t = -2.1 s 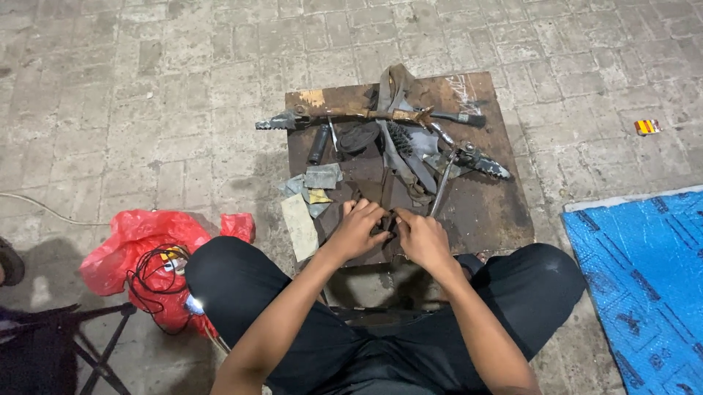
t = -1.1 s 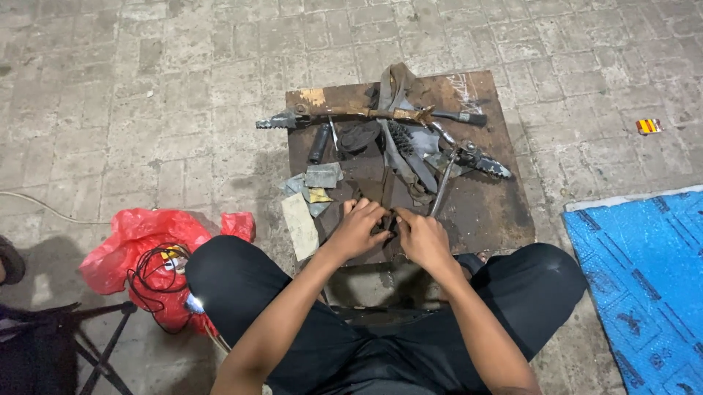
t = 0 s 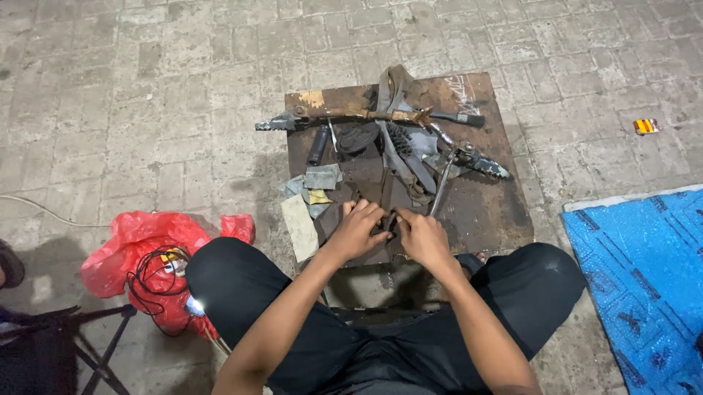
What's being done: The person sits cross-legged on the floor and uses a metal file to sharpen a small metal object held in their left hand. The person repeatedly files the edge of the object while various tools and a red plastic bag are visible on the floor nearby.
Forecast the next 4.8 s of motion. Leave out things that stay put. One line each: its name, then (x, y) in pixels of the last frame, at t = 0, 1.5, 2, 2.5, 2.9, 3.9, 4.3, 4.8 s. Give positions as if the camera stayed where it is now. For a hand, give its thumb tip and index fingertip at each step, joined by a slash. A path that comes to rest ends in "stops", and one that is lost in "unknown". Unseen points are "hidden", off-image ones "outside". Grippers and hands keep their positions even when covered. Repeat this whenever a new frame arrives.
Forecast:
right hand: (403, 222)/(399, 215) (402, 224)/(400, 216) (412, 231)/(409, 221) (413, 228)/(411, 218) (415, 228)/(411, 218) (425, 229)/(422, 222) (427, 226)/(424, 221) (420, 226)/(416, 222)

